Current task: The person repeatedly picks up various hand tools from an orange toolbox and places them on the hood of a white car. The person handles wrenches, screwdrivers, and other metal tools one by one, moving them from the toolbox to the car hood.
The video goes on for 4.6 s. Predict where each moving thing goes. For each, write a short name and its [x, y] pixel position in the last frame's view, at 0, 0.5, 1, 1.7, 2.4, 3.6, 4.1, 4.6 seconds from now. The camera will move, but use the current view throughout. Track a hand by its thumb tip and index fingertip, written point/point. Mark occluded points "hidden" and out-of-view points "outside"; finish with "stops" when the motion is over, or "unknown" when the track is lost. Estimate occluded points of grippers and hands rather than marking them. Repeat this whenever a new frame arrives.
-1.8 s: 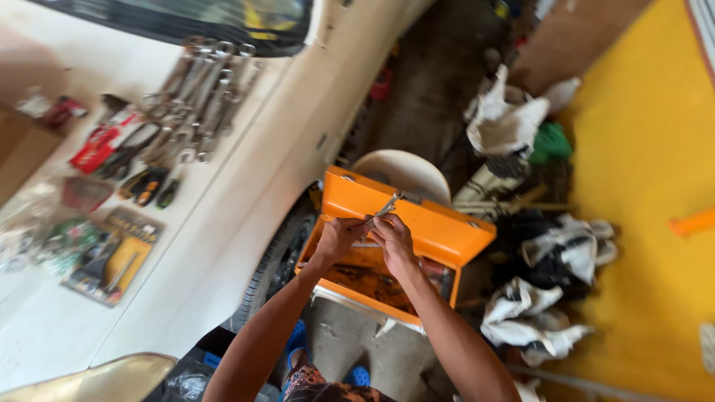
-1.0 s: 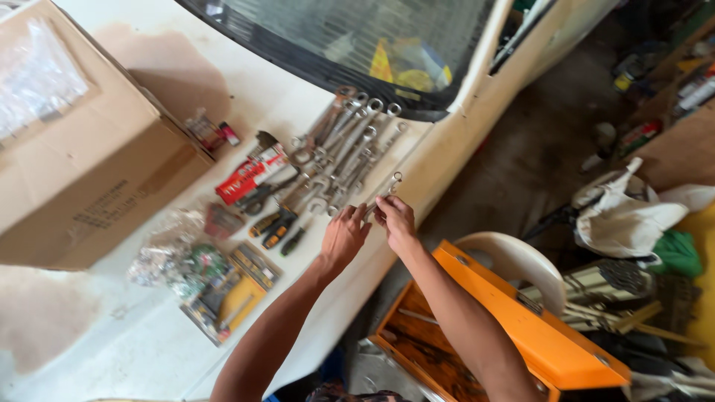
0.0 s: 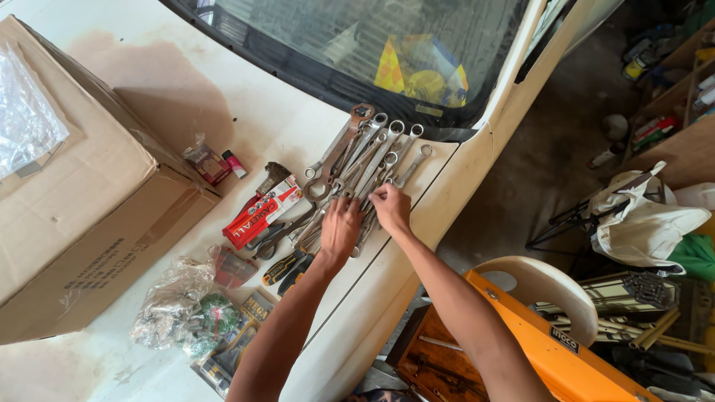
left hand: [363, 214]/[357, 202] [366, 213]/[364, 200] [447, 248]/[450, 235] outside/[615, 400] outside [472, 375]/[480, 363] [413, 345]/[418, 338] [407, 338]/[407, 338]
right hand: [371, 194]/[376, 194] [384, 208]/[388, 203] [444, 251]/[439, 240] outside/[614, 394] outside outside/[533, 379] [457, 394]/[457, 385] [440, 369]/[442, 364]

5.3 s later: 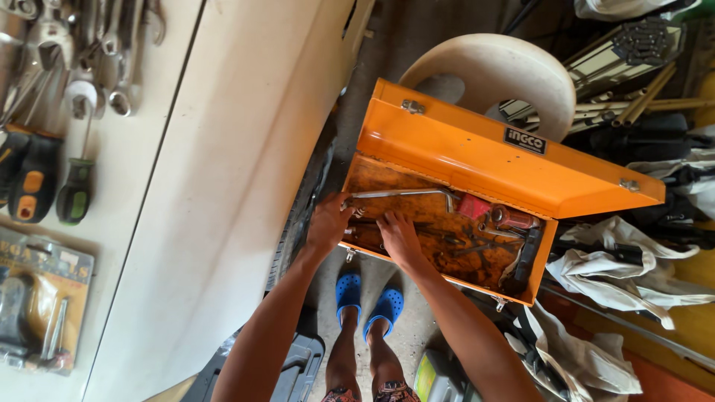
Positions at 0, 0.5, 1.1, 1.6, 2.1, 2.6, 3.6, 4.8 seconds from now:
small metal socket tool: [351, 209] [341, 215] [336, 219] [350, 221] [272, 209] [65, 110] [47, 22] hidden
thin dark-handled screwdriver: hidden [367, 222] [380, 214] [378, 217] [324, 194] [182, 77] [135, 24] hidden
left hand: [352, 208]/[348, 195] [342, 214]/[337, 202] [336, 214]/[332, 203] [347, 225]/[345, 210] [271, 222]/[269, 200] [62, 115]/[67, 108] [45, 20]/[43, 39] [546, 274]/[584, 217]
right hand: [385, 232]/[380, 221] [384, 232]/[380, 222] [384, 218]/[386, 215] [377, 227]/[374, 223] [333, 216]/[332, 210] [178, 89]/[187, 90] [113, 7]/[128, 12] [554, 207]/[538, 178]

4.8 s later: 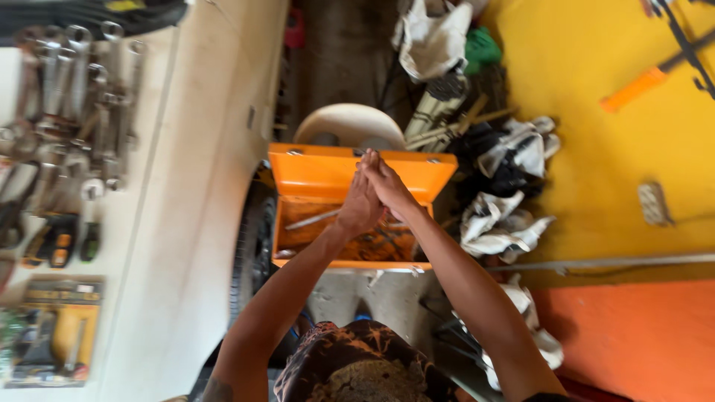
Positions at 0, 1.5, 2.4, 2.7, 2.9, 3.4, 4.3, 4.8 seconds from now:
dark flat metal blade: hidden [416, 218] [375, 230] [371, 230] [368, 231] [362, 230] [303, 208] [205, 183]
slim silver metal tool: hidden hidden [419, 224] [419, 225] [417, 226] [408, 226] [310, 211] [203, 184]
left hand: [381, 200]/[374, 161] [375, 238]/[379, 236] [379, 232]/[374, 232] [374, 233]/[374, 231] [372, 234]/[371, 231] [366, 233]/[365, 227] [306, 215]/[314, 209] [221, 184]/[229, 182]
right hand: [367, 164]/[364, 157] [413, 232]/[413, 220] [406, 234]/[411, 230] [405, 235]/[415, 222] [407, 231]/[416, 223] [408, 216]/[412, 214] [315, 221]/[316, 200] [217, 197]/[205, 178]

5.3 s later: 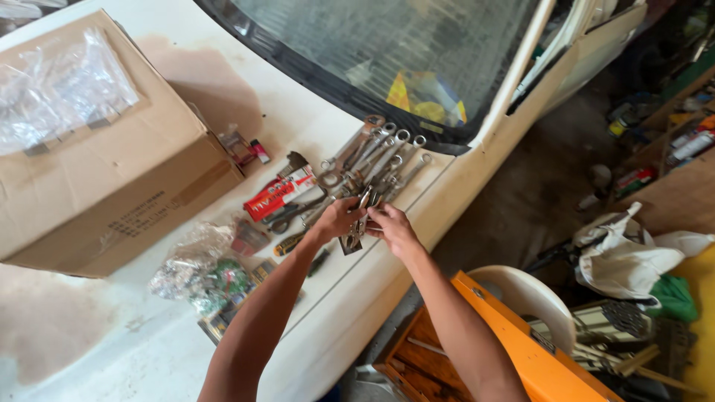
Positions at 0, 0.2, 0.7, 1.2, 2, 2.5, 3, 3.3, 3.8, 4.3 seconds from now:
dark flat metal blade: [353, 229] [351, 194] [361, 160] [360, 163] hidden hidden hidden hidden hidden hidden
slim silver metal tool: [362, 216] [360, 187] [370, 152] [374, 155] hidden hidden hidden hidden hidden hidden
left hand: [364, 211]/[364, 208] [358, 182]/[358, 172] [355, 175]/[354, 151] [353, 166]/[347, 155] [452, 228]/[454, 210] [601, 394]/[589, 361] outside/[575, 388] outside [453, 369]/[453, 362] [408, 348]/[410, 345]
right hand: [371, 209]/[369, 208] [368, 180]/[367, 180] [377, 152]/[374, 156] [379, 161]/[376, 162] [462, 238]/[455, 220] [594, 388]/[584, 355] outside/[585, 393] outside/[564, 396] outside [454, 390]/[456, 387]

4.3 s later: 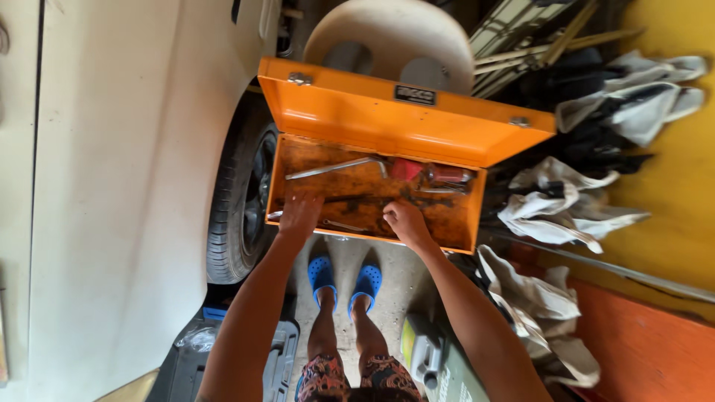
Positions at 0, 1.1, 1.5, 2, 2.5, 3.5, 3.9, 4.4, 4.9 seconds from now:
chrome socket: [275, 214] hidden hidden [301, 185] [303, 185] [301, 184] [300, 188] [340, 208] [341, 203]
thin orange-handled brush: hidden hidden hidden hidden hidden [327, 202] [343, 205] [362, 200] [352, 199]
left hand: [316, 209]/[317, 203] [297, 204]/[294, 200] [290, 208]/[288, 209] [300, 191]/[296, 178] [301, 203]/[301, 202] [299, 212]/[304, 197] [304, 215]/[304, 200] [333, 192]/[340, 194] [336, 195]/[344, 187]
right hand: [385, 216]/[387, 211] [337, 204]/[334, 196] [358, 199]/[351, 191] [351, 200]/[349, 193] [344, 223]/[338, 220] [346, 218]/[345, 210] [350, 214]/[354, 207] [365, 201]/[358, 198] [353, 206]/[347, 191]

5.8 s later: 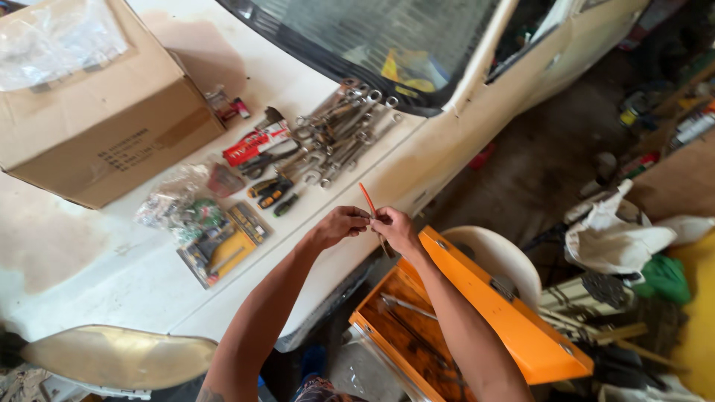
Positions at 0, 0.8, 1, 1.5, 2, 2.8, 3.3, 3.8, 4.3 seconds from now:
chrome socket: [366, 220] [300, 156] hidden hidden hidden hidden hidden hidden hidden
thin orange-handled brush: [374, 217] [302, 144] [296, 145] [313, 136] [294, 144] hidden hidden hidden hidden
left hand: [367, 220]/[368, 221] [298, 162]/[300, 153] [298, 158]/[298, 149] [305, 152]/[302, 144] [275, 146]/[270, 139] [298, 152]/[299, 145] [425, 213]/[428, 211] [467, 310]/[471, 307] [438, 318]/[437, 315]
right hand: [373, 221]/[373, 218] [307, 151]/[309, 147] [302, 149]/[303, 143] [320, 140]/[321, 134] [313, 138]/[309, 137] [324, 150]/[320, 140] [435, 237]/[436, 227] [499, 358]/[501, 346] [475, 376]/[476, 367]

